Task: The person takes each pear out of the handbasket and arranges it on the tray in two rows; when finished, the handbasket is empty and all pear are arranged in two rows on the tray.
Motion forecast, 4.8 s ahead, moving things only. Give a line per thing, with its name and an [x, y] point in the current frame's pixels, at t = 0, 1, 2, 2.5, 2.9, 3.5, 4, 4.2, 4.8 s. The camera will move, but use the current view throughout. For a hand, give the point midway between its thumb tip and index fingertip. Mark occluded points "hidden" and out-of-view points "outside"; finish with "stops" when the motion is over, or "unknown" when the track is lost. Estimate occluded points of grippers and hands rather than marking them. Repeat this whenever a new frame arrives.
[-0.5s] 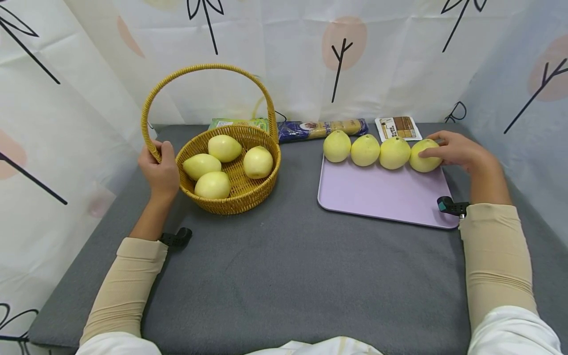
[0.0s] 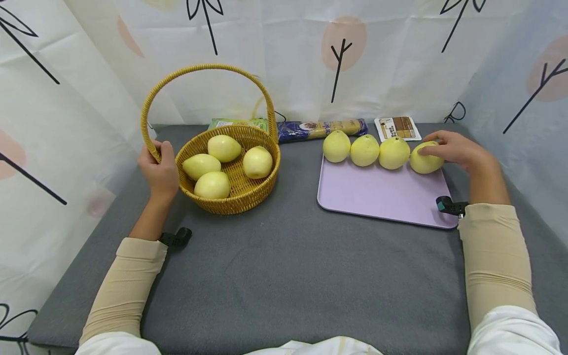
yellow pear: [257, 163] [257, 163] [257, 163] [257, 163] [257, 162] [243, 165] [241, 166] [240, 163] [239, 159]
right hand: [423, 144] [409, 135] [346, 144] [294, 144] [250, 151] [233, 157] [233, 162] [233, 159] [233, 155]

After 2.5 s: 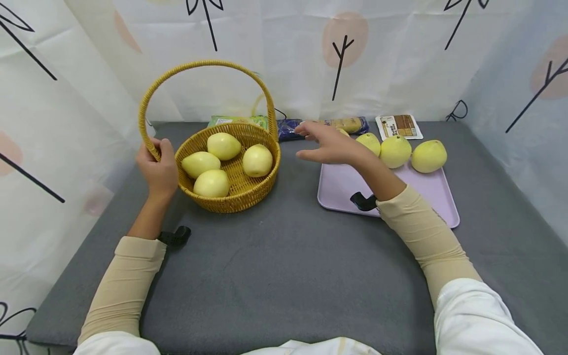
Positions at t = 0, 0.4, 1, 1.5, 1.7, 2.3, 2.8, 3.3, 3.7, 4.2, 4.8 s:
yellow pear: [257, 161] [257, 161] [243, 164] [241, 164] [240, 162] [239, 157] [246, 157] [255, 153] [261, 153] [268, 155] [279, 158]
right hand: [295, 142] [250, 149] [233, 155] [232, 160] [232, 158] [233, 154] [239, 151] [249, 147] [255, 147] [263, 149] [274, 154]

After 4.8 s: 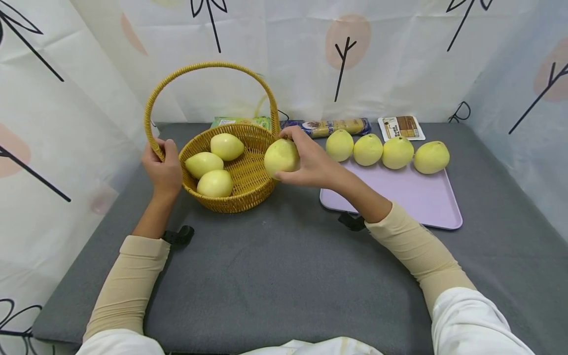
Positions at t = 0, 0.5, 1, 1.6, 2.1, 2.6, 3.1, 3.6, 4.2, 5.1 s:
yellow pear: [281, 159] [293, 159] [300, 158] [320, 161] [328, 166] [333, 168] [341, 172] [341, 168] stops
right hand: [277, 154] [287, 155] [295, 154] [314, 159] [322, 165] [327, 167] [338, 167] [337, 165] [334, 164] [322, 160]

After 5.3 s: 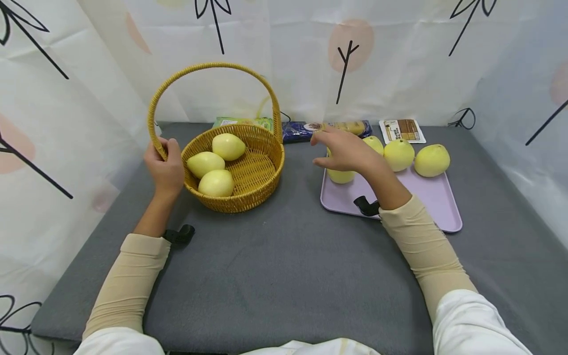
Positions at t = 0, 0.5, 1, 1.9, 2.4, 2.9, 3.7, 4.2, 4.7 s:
yellow pear: [229, 147] [229, 147] [229, 147] [227, 146] [227, 147] [239, 149] [249, 163] [246, 156] [247, 156]
right hand: [312, 156] [273, 149] [240, 155] [224, 157] [220, 154] [230, 152] [240, 157] stops

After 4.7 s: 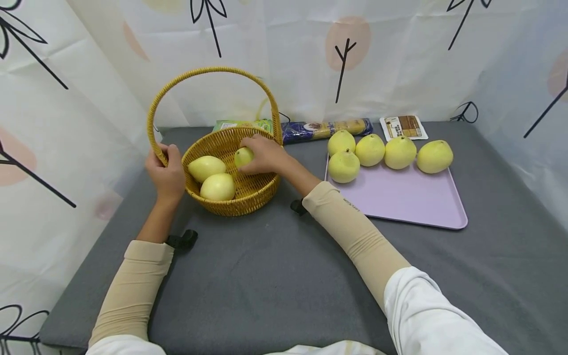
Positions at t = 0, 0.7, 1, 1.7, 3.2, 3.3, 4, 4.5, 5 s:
yellow pear: [247, 159] [246, 153] [245, 157] [252, 167] [309, 157] [316, 155] [370, 136] [378, 157] [376, 177]
right hand: [237, 160] [231, 144] [230, 148] [235, 158] [293, 142] [301, 143] [361, 128] [369, 151] [370, 173]

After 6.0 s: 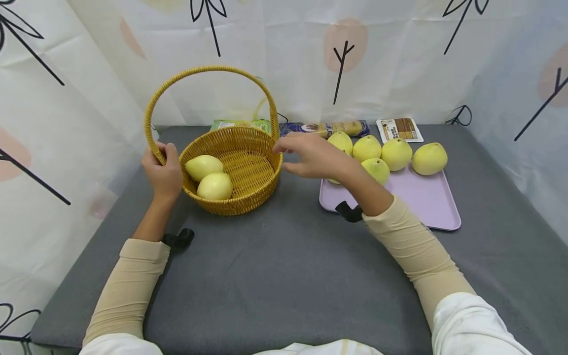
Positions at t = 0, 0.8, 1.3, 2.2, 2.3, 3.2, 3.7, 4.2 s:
yellow pear: [215, 187] [213, 189] [220, 184] [246, 153] [254, 154] [416, 153] [401, 177] [393, 173]
right hand: [276, 162] [203, 191] [213, 184] [241, 149] [249, 151] [408, 153] [395, 177] [376, 181]

